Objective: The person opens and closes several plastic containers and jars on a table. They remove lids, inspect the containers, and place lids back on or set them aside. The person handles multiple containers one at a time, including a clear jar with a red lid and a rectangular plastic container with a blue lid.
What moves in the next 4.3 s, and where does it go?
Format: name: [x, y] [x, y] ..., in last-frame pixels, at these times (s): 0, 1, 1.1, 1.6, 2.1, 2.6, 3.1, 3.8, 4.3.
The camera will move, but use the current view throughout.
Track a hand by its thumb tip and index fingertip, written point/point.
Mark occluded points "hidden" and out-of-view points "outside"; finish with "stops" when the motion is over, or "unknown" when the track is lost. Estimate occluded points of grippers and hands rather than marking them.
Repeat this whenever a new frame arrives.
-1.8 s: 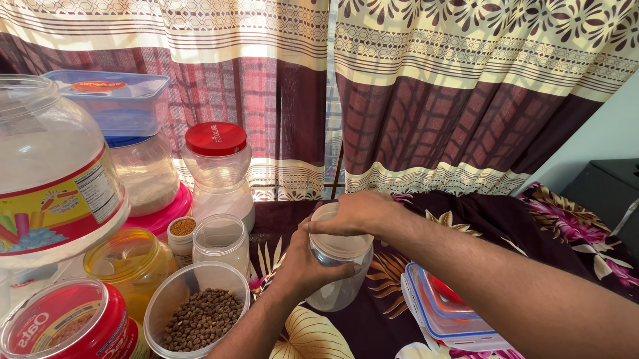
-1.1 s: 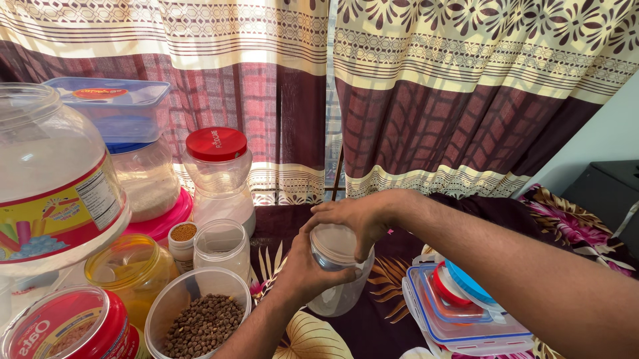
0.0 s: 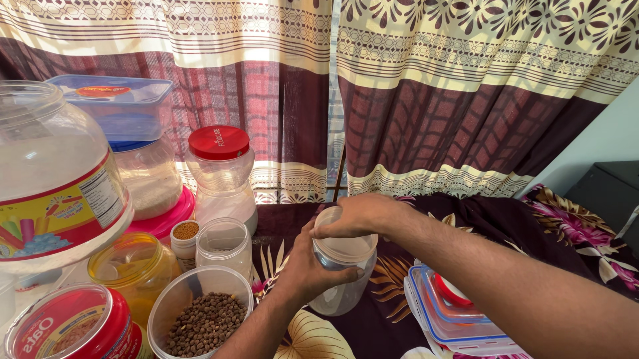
empty clear plastic jar: [340, 279] [339, 281] [340, 280] [341, 280] [341, 279] [342, 272] [341, 272] [338, 266] [338, 266]
translucent round lid: [344, 234] [343, 237] [345, 236] [346, 236] [345, 236] [350, 224] [348, 221] [329, 198] [348, 189]
left hand: [358, 275]/[318, 217] [356, 277]/[316, 219] [358, 276]/[315, 215] [360, 276]/[333, 215] [359, 278]/[318, 220] [361, 283]/[303, 215] [361, 282]/[306, 212] [354, 253]/[322, 202] [351, 238]/[314, 186]
right hand: [317, 235]/[346, 214] [330, 260]/[304, 210] [315, 240]/[315, 197] [315, 240]/[340, 209] [353, 265]/[313, 223] [365, 251]/[316, 206] [362, 254]/[318, 204] [343, 239]/[310, 167] [359, 235]/[366, 160]

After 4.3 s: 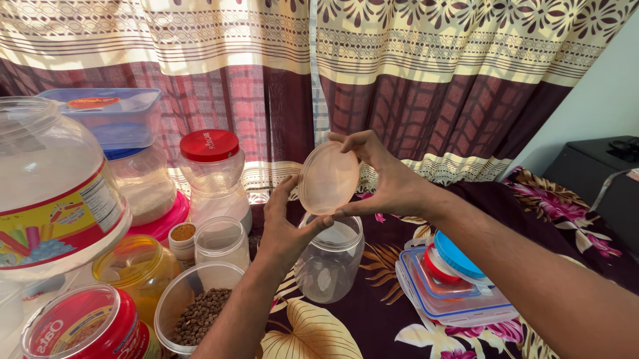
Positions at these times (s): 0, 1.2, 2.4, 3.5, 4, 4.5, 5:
empty clear plastic jar: [329, 258] [329, 258] [329, 258] [329, 258] [330, 254] [322, 227] [148, 172]
translucent round lid: [329, 178] [473, 235] [465, 252] stops
left hand: [334, 224]/[297, 178] [462, 264]/[440, 212] [464, 264]/[437, 201] [335, 292]/[274, 223] [337, 280]/[289, 222] [327, 254]/[276, 199] [139, 204]/[21, 132]
right hand: [339, 217]/[341, 148] [477, 265]/[506, 214] [468, 262]/[498, 213] [354, 292]/[358, 215] [346, 286]/[359, 220] [337, 250]/[351, 193] [177, 198]/[197, 114]

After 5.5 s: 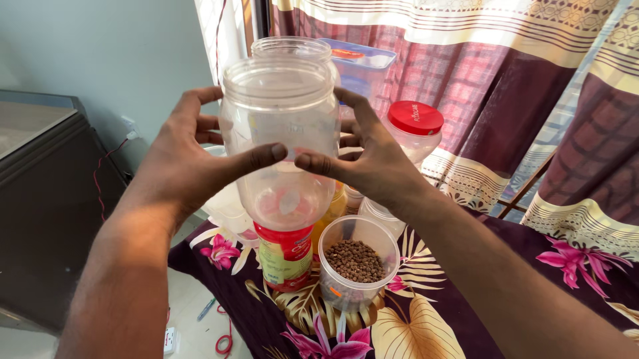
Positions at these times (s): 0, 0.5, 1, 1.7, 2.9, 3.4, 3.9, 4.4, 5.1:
empty clear plastic jar: [282, 145] [277, 146] [276, 147] [310, 173] stops
clear jar of white powder: [407, 155] [407, 155] [407, 155] [407, 155] [407, 155] [407, 155] [408, 161] [492, 195] [498, 263]
red screw lid: [415, 117] [415, 117] [415, 117] [415, 117] [415, 117] [415, 117] [419, 117] [534, 138] [538, 209]
left hand: [279, 157]/[222, 96] [275, 163]/[222, 99] [265, 163]/[214, 98] [271, 122]/[181, 19] [430, 163]/[387, 119] [426, 156]/[376, 105] [433, 153]/[392, 112] [529, 188]/[500, 121] [543, 263]/[509, 184]
right hand: [305, 166]/[333, 88] [301, 171]/[330, 99] [296, 175]/[331, 99] [340, 154]/[375, 91] [486, 165]/[524, 138] [412, 134]/[453, 100] [411, 138]/[443, 112] [517, 153]/[560, 134] [520, 229]/[576, 204]

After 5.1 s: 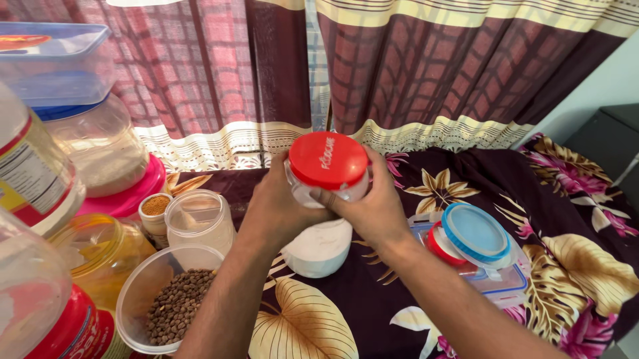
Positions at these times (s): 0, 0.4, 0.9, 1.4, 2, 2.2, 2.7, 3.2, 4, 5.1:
clear jar of white powder: [321, 221] [322, 213] [316, 215] [310, 214] [305, 212] [307, 213] [313, 216] stops
left hand: [345, 213]/[296, 148] [352, 217]/[272, 150] [346, 205]/[266, 136] [339, 209]/[295, 145] [332, 208]/[293, 138] [334, 206]/[296, 142] [342, 205]/[293, 141] stops
right hand: [316, 193]/[349, 145] [317, 176]/[377, 123] [269, 159]/[317, 122] [289, 167]/[312, 128] [302, 185]/[291, 135] [314, 192]/[279, 145] [330, 202]/[280, 151] [289, 128]/[342, 115] [288, 167]/[301, 130] [287, 149]/[327, 117]

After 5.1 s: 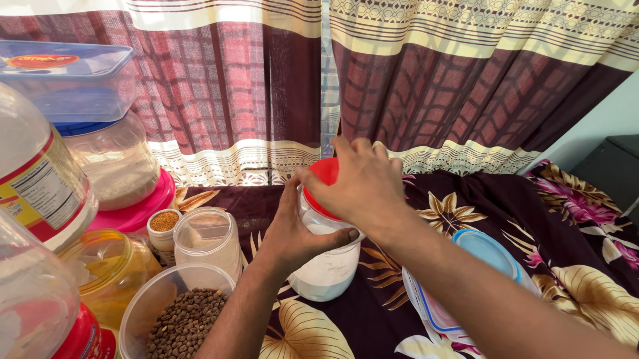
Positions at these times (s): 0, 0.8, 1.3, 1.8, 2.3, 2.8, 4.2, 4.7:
right hand: [301, 178]/[340, 146] [303, 196]/[311, 168] [332, 216]/[305, 193] [302, 152]/[322, 126] [301, 185]/[322, 156] [320, 211]/[300, 173] [301, 193]/[317, 159] [325, 215]/[299, 181]

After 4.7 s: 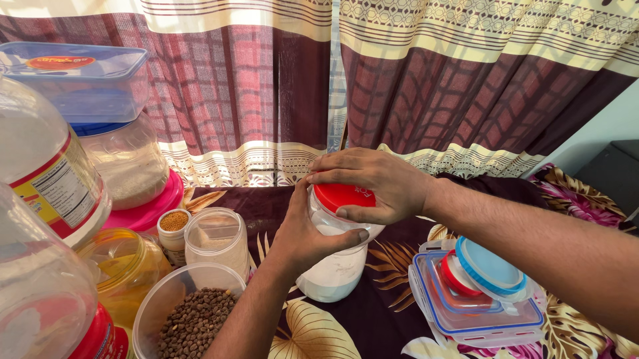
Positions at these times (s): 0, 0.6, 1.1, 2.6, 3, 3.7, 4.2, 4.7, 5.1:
red screw lid: [346, 192] [344, 187] [343, 181] [344, 179] [346, 188] [349, 184] [346, 181] [347, 188] [344, 184]
right hand: [338, 213]/[312, 180] [305, 168]/[332, 137] [307, 185]/[323, 157] [308, 173]/[334, 159] [317, 196]/[311, 173] [310, 181]/[347, 147] [314, 194]/[340, 152] [349, 218]/[319, 165] [301, 203]/[309, 148]

